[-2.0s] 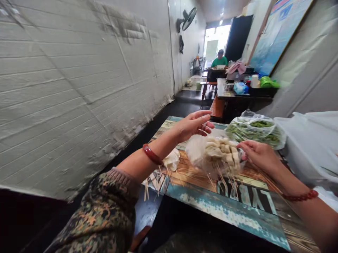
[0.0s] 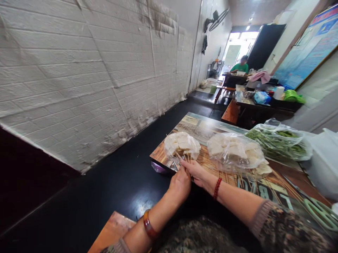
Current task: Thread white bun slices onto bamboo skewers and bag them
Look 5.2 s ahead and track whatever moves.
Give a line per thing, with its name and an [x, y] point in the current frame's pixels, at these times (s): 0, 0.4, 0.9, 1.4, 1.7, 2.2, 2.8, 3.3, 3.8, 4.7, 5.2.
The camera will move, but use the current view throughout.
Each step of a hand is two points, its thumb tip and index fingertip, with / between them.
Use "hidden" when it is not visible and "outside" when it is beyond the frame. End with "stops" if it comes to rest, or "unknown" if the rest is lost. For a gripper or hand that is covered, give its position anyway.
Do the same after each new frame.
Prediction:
clear bag of skewered bun slices: [236, 153] [236, 153] [236, 153] [258, 149] [267, 152] [250, 144] [235, 136] [245, 139] hidden hidden hidden
clear bag of skewered bun slices: [182, 146] [186, 144] [255, 140] outside outside [274, 158] [274, 156] [266, 147] [264, 149] [271, 149] [273, 149]
left hand: [186, 176]/[190, 168] [182, 187]/[187, 181] [201, 168]/[200, 161] [256, 154]/[256, 156] [270, 131]/[262, 125] [268, 104]/[261, 102] [231, 126]/[236, 127] [257, 119]/[250, 125] [264, 117]/[256, 120] [279, 124]/[264, 125] [264, 125]/[251, 128]
right hand: [179, 160]/[182, 168] [185, 156]/[191, 165] [266, 168]/[255, 176] outside outside [298, 190]/[284, 197] [292, 181]/[280, 190] [268, 171]/[261, 180] [255, 175]/[246, 181] [269, 173]/[258, 181] [277, 172]/[263, 178]

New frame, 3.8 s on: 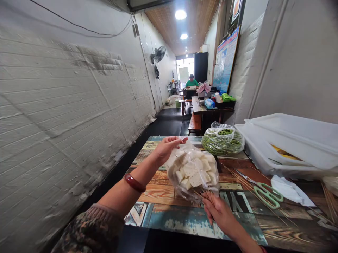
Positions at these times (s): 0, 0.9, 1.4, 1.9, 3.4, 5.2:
clear bag of skewered bun slices: [193, 171] [193, 172] [196, 171] [195, 171] [182, 167] [186, 166]
left hand: [184, 141]/[181, 144] [192, 145]/[186, 149] [183, 150]/[178, 154] [194, 166]/[192, 162] [174, 189]/[177, 174] [187, 189]/[175, 170]
right hand: [203, 197]/[202, 204] [207, 193]/[208, 202] [212, 188]/[211, 196] [188, 184]/[190, 194] [196, 156]/[192, 155] [182, 183]/[176, 181]

